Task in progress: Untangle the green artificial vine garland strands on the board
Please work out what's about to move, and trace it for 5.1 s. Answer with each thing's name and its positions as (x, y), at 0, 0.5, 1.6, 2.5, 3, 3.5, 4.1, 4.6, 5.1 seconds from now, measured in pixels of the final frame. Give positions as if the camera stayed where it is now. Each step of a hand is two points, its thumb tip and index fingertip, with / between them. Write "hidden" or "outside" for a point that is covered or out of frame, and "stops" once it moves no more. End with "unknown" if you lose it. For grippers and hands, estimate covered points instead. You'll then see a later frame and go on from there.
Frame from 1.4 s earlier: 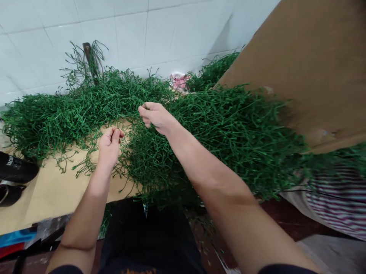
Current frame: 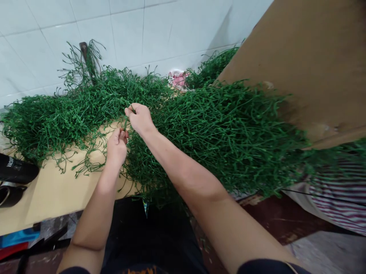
green artificial vine sprigs: (127, 120) (126, 105) (141, 110) (152, 95) (125, 124) (137, 120) (143, 95) (144, 101) (136, 109)
left hand: (125, 131)/(126, 138) (122, 122)/(122, 131) (110, 131)/(107, 132) (130, 123)/(127, 126) (127, 123)/(122, 120) (127, 133)/(126, 140) (126, 143)/(123, 158) (130, 136)/(125, 128) (130, 127)/(130, 140)
right hand: (125, 110)/(131, 116) (126, 100)/(129, 105) (130, 99)/(128, 106) (134, 86)/(139, 98) (124, 129)/(128, 129) (128, 117)/(144, 121) (143, 87)/(155, 98) (141, 97)/(156, 112) (135, 103)/(152, 118)

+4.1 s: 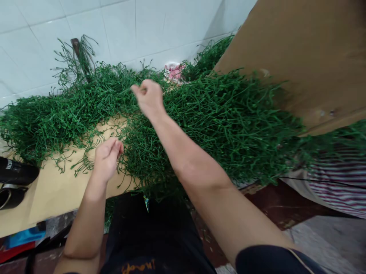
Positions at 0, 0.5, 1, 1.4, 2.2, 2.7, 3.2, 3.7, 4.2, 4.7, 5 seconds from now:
green artificial vine sprigs: (136, 91) (137, 97) (130, 105) (124, 114) (133, 110) (158, 92) (138, 111) (166, 73) (130, 123) (129, 122) (125, 128)
left hand: (121, 140)/(120, 155) (126, 133)/(121, 125) (124, 124)/(126, 137) (118, 130)/(122, 136) (126, 137)/(129, 145) (122, 141)/(123, 152) (131, 124)/(132, 131) (134, 144)/(132, 158) (126, 131)/(128, 142) (129, 125)/(130, 132) (128, 124)/(123, 139)
right hand: (136, 82)/(149, 93) (134, 92)/(150, 107) (128, 100)/(146, 113) (122, 115)/(131, 124) (128, 101)/(134, 111) (152, 80)/(157, 93) (129, 93)/(140, 111) (156, 72)/(163, 86) (128, 115)/(129, 120) (121, 129)/(135, 131) (125, 130)/(136, 136)

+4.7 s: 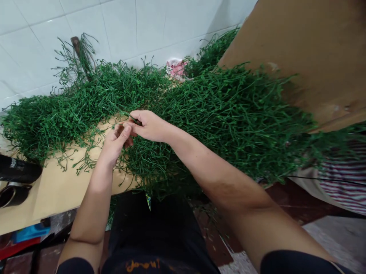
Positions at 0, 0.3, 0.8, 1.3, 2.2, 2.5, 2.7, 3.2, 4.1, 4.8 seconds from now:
green artificial vine sprigs: (129, 119) (126, 126) (110, 146) (100, 143) (14, 225) (23, 231) hidden hidden hidden hidden
green artificial vine strand bunch: hidden hidden hidden hidden hidden hidden hidden hidden (120, 128) (138, 133)
left hand: (129, 123)/(130, 130) (128, 122)/(124, 138) unknown
right hand: (122, 127)/(136, 129) (126, 128)/(137, 134) (117, 155)/(136, 160) (98, 148)/(120, 150) (82, 240)/(92, 229) (75, 223)/(71, 223) (75, 190)/(70, 195) (86, 156)/(85, 156) (124, 110)/(123, 116) (144, 130)/(138, 133)

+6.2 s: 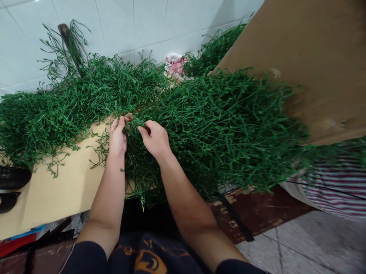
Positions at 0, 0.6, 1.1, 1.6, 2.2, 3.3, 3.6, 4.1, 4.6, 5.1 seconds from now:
green artificial vine strand bunch: (132, 126) (121, 141) (118, 133) (123, 132) (123, 128) (126, 136) (126, 133) (126, 127) (130, 128) (134, 121)
right hand: (138, 127)/(143, 133) (122, 147)/(126, 153) (145, 131)/(151, 130) (127, 134)/(128, 138) (143, 121)/(149, 117) (129, 148)/(135, 155) (132, 157)/(135, 165) (135, 127)/(140, 122) (128, 131)/(133, 132) (139, 121)/(142, 128)

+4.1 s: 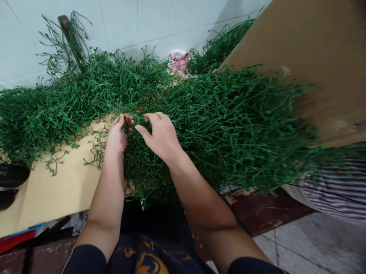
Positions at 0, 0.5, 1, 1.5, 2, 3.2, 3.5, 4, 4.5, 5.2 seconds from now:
green artificial vine strand bunch: (127, 126) (131, 126) (135, 120) (134, 128) (135, 125) (125, 131) (107, 128) (127, 125) (128, 122) (132, 121)
left hand: (123, 112)/(126, 117) (133, 114)/(132, 117) (130, 115)/(131, 119) (129, 116)/(132, 120) (124, 110)/(126, 120) (123, 109)/(124, 121) (105, 113)/(108, 119) (129, 112)/(130, 118) (125, 113)/(130, 118) (129, 112)/(126, 121)
right hand: (137, 126)/(142, 120) (129, 130)/(134, 131) (140, 120)/(143, 127) (138, 139)/(148, 148) (145, 131)/(147, 142) (130, 134)/(134, 143) (131, 153)/(137, 163) (148, 119)/(153, 104) (136, 120)/(142, 127) (140, 119)/(153, 131)

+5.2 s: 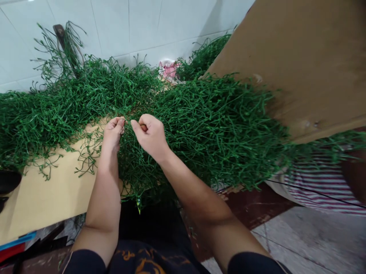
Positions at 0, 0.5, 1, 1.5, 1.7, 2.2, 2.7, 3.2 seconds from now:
green artificial vine strand bunch: (127, 123) (120, 125) (129, 122) (126, 127) (124, 128) (119, 136) (125, 129) (130, 120)
left hand: (123, 115)/(121, 123) (120, 113)/(120, 121) (126, 117)/(126, 120) (120, 114)/(116, 125) (117, 114)/(116, 123) (110, 121)/(108, 125) (112, 110)/(116, 122) (127, 116)/(124, 124)
right hand: (134, 121)/(146, 132) (139, 115)/(146, 112) (138, 116)/(141, 126) (135, 132)/(142, 143) (133, 136)/(140, 146) (122, 148)/(126, 155) (143, 132)/(144, 140) (155, 110)/(158, 122)

